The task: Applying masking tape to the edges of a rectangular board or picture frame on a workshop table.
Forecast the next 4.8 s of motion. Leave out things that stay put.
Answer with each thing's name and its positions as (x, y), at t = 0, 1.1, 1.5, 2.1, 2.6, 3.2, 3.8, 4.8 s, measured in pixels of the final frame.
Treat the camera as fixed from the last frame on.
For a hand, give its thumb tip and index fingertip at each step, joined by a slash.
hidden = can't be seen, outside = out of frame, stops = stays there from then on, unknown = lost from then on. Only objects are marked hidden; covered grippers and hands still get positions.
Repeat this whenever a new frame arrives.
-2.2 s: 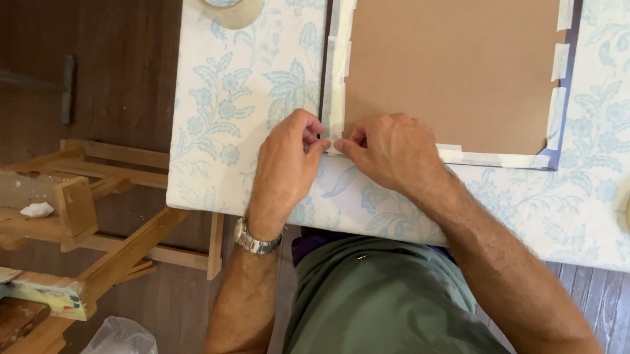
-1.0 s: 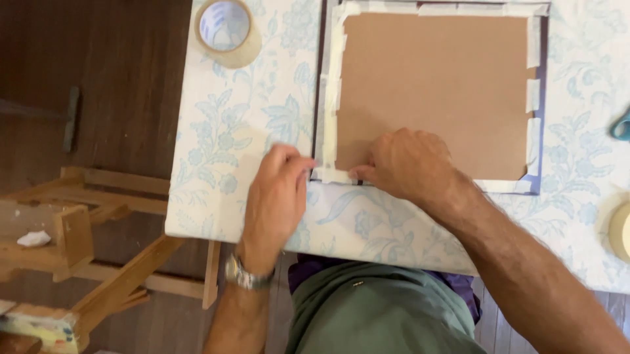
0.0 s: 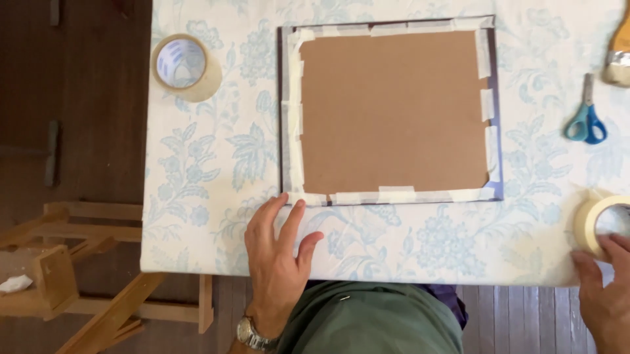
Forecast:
cream masking tape roll: (608, 226) (540, 200) (540, 199) (447, 196) (418, 245) (415, 288) (529, 224) (529, 224)
short strip of masking tape: hidden hidden hidden hidden hidden (248, 212) (347, 246) (319, 190)
left hand: (319, 231)/(303, 203) (295, 84)/(289, 54) (294, 85)/(291, 45) (426, 206)/(419, 149) (383, 251)/(388, 253) (281, 213)/(270, 208) (344, 245)/(340, 249) (322, 188)/(305, 194)
right hand: (582, 254)/(604, 239) (511, 223)/(533, 214) (511, 223)/(529, 215) (457, 238)/(455, 220) (401, 280)/(394, 227) (390, 316)/(377, 309) (401, 269)/(409, 231) (334, 187)/(341, 193)

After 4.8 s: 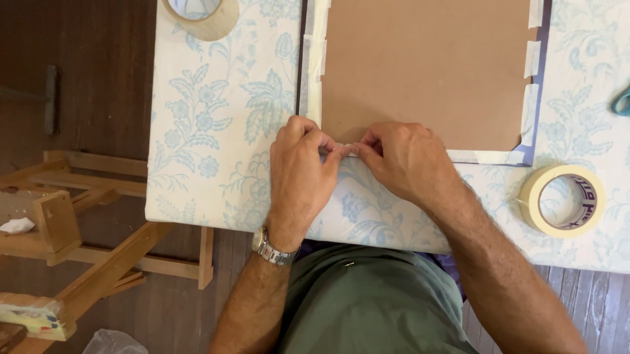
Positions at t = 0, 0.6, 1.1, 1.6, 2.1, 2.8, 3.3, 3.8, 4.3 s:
brown-backed rectangular picture frame: (425, 59) (425, 59) (425, 59) (425, 59) (425, 59) (425, 59) (425, 59) (425, 79) outside
left hand: (349, 148)/(331, 154) (343, 150)/(331, 156) (331, 144)/(321, 124) (321, 131)/(321, 115) (345, 120)/(331, 113) outside (439, 145)/(437, 118) (416, 172)/(420, 185) (415, 196)/(390, 196)
right hand: (362, 148)/(368, 155) (361, 149)/(367, 156) (360, 147)/(396, 147) (370, 159)/(392, 138) (456, 229)/(445, 206) (423, 194)/(396, 176) (497, 102)/(488, 87) outside outside

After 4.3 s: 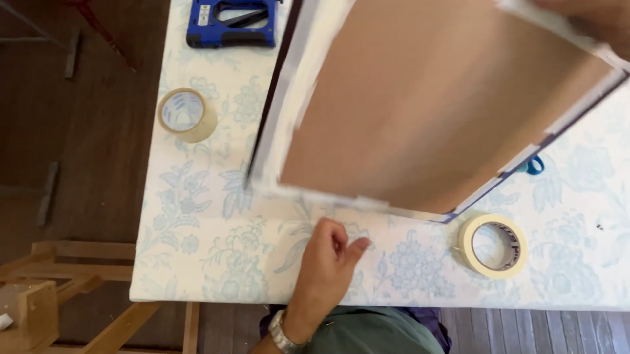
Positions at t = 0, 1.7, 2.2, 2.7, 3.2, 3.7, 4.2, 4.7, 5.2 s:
brown-backed rectangular picture frame: (423, 88) (362, 144) stops
cream masking tape roll: (492, 246) (492, 246) (492, 246) (492, 246) (425, 215) (401, 248) (413, 264) (513, 245) (510, 226)
short strip of masking tape: hidden hidden hidden hidden hidden hidden hidden (237, 210) (371, 267)
left hand: (365, 238)/(347, 240) (217, 105)/(202, 86) unknown

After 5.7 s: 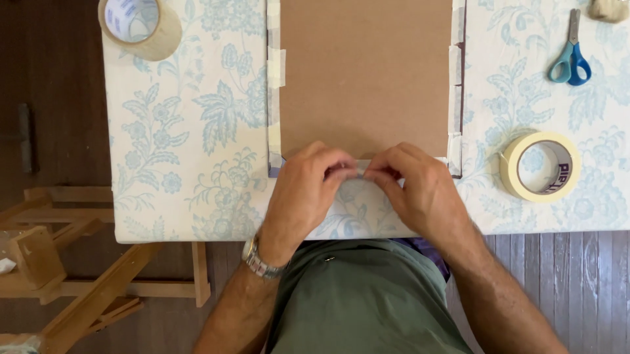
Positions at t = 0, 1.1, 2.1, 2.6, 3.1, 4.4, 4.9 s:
cream masking tape roll: (540, 166) (540, 166) (540, 166) (540, 166) (442, 176) (520, 203) (578, 164)
short strip of masking tape: hidden hidden hidden hidden hidden (343, 146) (439, 189)
left hand: (352, 173)/(350, 158) (349, 163)/(342, 153) (325, 155)/(311, 124) (336, 166)/(331, 147) (429, 195)/(425, 153) (331, 160)/(307, 105) (412, 202)/(413, 198)
right hand: (370, 174)/(370, 168) (365, 170)/(370, 164) (375, 174)/(384, 134) (511, 214)/(526, 185) (428, 230)/(429, 208) (440, 228)/(483, 266) (411, 226)/(414, 199)

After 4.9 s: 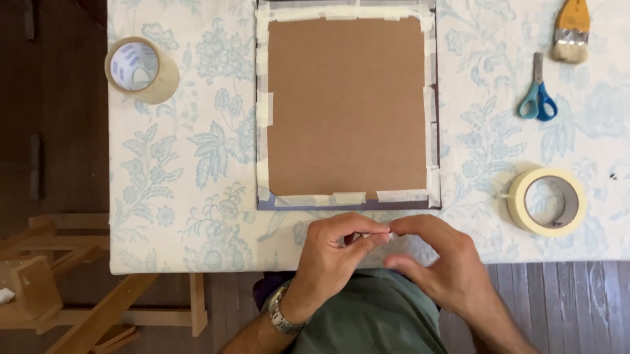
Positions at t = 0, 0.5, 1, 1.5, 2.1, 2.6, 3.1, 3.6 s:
cream masking tape roll: (547, 201) (547, 201) (547, 201) (547, 201) (547, 201) (547, 201) (547, 201) (445, 203)
short strip of masking tape: (388, 236) (367, 211) (368, 206) (366, 202) (368, 200) stops
left hand: (388, 237)/(388, 233) (377, 214)/(379, 205) (367, 209)/(362, 206) (365, 207)/(358, 200) (364, 200)/(356, 199) (335, 180)/(338, 171) (329, 182)/(328, 171) (332, 214)/(332, 191)
right hand: (390, 259)/(393, 232) (386, 209)/(392, 214) (388, 208)/(394, 211) (383, 205)/(392, 208) (380, 203)/(396, 206) (355, 199)/(374, 182) (461, 185)/(504, 184) (443, 241)/(449, 226)

